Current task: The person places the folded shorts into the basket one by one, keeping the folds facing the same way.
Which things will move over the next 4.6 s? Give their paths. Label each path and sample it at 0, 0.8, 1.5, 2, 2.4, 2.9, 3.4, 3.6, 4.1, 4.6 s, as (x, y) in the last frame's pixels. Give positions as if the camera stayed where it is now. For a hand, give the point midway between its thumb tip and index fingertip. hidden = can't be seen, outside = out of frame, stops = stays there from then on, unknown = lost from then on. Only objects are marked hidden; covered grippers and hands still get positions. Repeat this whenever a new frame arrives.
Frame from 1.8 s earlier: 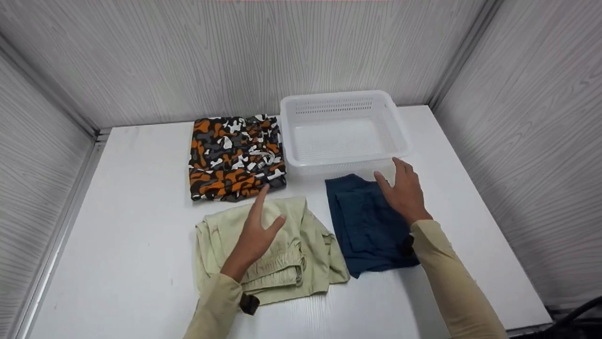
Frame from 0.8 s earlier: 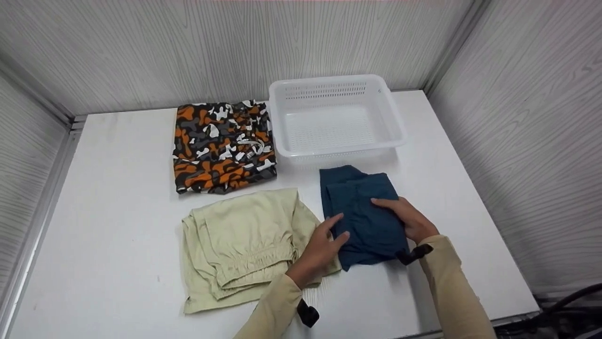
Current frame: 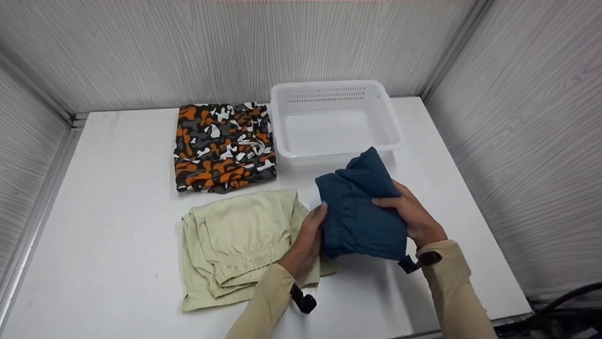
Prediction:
dark blue folded shorts: (361, 209) (336, 202) (336, 130) (331, 110) (331, 108) (327, 120) (323, 118) (323, 129) stops
light khaki folded shorts: (249, 248) (249, 248) (249, 248) (249, 248) (249, 248) (249, 248) (249, 248) (249, 248) (249, 248) (269, 233)
left hand: (322, 198) (313, 192) (304, 111) (303, 96) (300, 100) (308, 134) (315, 133) (308, 132) (265, 202) (292, 226)
right hand: (365, 185) (349, 175) (349, 124) (344, 105) (345, 103) (342, 135) (341, 135) (340, 132) (349, 161) (332, 180)

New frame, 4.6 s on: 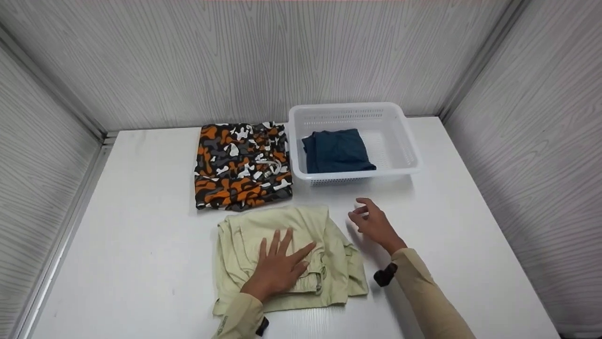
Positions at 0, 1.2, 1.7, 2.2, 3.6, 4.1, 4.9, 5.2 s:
light khaki folded shorts: (285, 257) (313, 244) (311, 246) (299, 255) (294, 256) (298, 257) (313, 214) (340, 168)
left hand: (307, 247) (315, 246) (316, 251) (297, 257) (263, 230) (269, 234) (281, 205) (307, 160)
right hand: (348, 201) (338, 214) (343, 223) (336, 236) (323, 228) (324, 233) (346, 200) (368, 153)

